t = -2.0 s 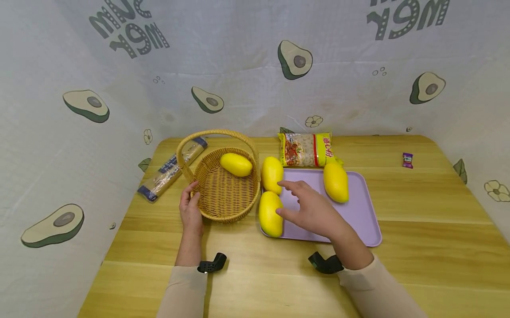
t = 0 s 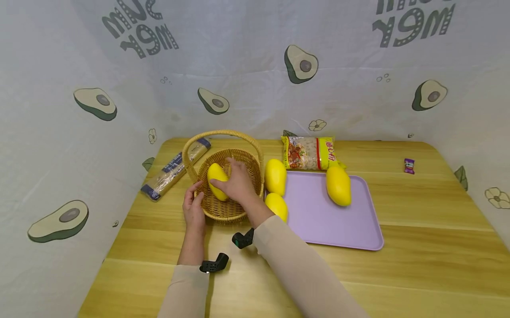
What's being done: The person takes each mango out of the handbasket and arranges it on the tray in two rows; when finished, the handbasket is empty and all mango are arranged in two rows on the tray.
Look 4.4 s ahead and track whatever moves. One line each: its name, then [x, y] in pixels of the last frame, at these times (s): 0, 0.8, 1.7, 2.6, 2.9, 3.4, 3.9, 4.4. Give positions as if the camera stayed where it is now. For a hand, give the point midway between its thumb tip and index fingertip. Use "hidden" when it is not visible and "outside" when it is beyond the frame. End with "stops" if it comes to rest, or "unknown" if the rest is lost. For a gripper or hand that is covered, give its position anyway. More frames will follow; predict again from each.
yellow mango: [218, 181] [223, 179] [223, 173] [220, 174] [222, 184] [239, 211] [304, 209] [343, 189]
right hand: [228, 169] [227, 172] [230, 169] [224, 174] [227, 186] [248, 213] [318, 207] [359, 178]

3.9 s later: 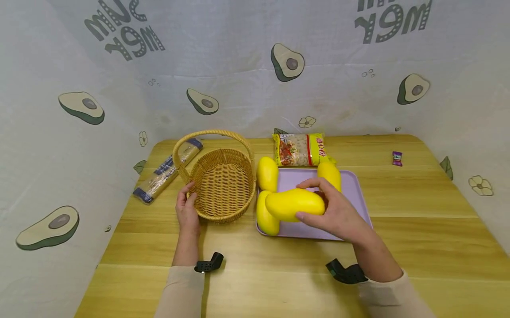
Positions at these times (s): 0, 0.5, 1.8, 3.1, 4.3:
yellow mango: [295, 205] [332, 183] [328, 207] [331, 218] [331, 218]
right hand: [308, 201] [346, 172] [338, 192] [333, 200] [335, 201]

